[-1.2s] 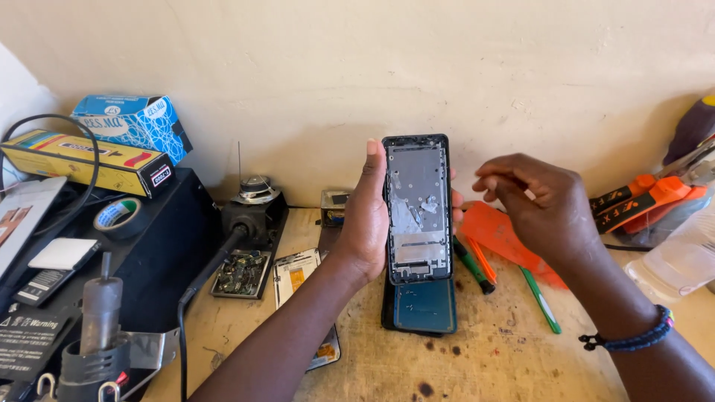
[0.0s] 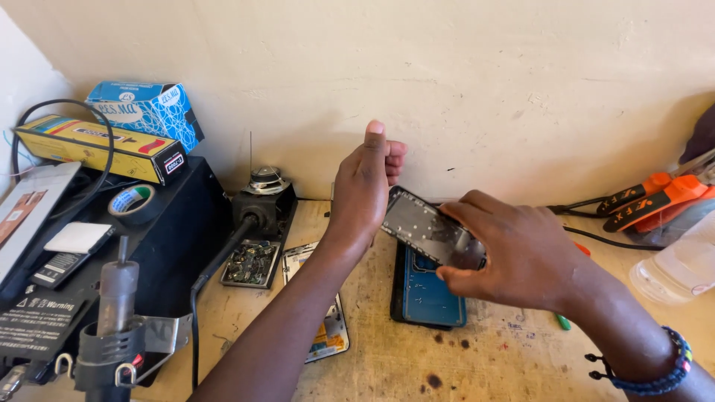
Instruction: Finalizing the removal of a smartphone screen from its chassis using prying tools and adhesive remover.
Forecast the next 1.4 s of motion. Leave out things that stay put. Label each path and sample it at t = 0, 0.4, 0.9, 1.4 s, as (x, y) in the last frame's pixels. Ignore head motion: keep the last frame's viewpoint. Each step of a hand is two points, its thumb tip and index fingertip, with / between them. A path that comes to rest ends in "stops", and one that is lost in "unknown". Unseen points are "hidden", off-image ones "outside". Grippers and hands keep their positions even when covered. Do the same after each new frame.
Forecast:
black smartphone chassis with exposed metal plate: (439, 234) (430, 258) (428, 263) (430, 268)
left hand: (373, 127)/(411, 155) (387, 126)/(417, 169) (412, 152)/(424, 179) (421, 160)/(421, 184)
right hand: (443, 273)/(443, 207) (442, 292)/(436, 232) (440, 295)/(442, 254) (463, 214)/(455, 196)

